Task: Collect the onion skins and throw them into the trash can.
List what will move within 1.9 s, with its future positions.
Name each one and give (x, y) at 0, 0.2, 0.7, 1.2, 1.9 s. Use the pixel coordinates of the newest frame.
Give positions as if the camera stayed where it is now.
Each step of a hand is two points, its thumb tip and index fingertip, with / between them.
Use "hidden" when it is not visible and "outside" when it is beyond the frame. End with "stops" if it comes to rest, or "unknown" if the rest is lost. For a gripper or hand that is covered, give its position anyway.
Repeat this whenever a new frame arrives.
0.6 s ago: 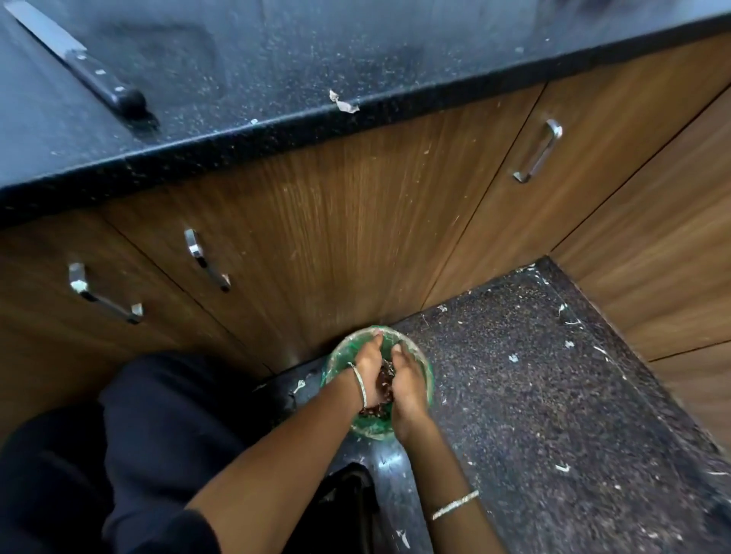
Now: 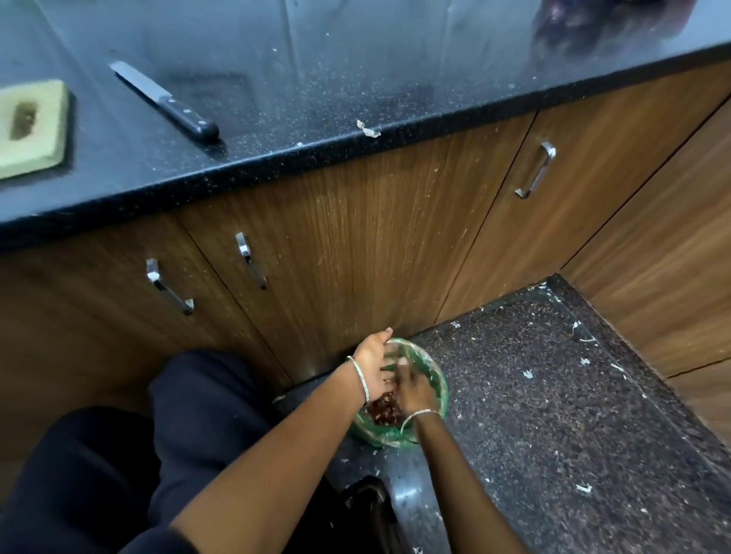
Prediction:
left hand: (395, 330)/(413, 349) (374, 331)/(387, 340) (183, 310)/(205, 307) outside outside
right hand: (399, 357)/(397, 361) (409, 352)/(403, 352) (220, 304)/(202, 307) outside outside

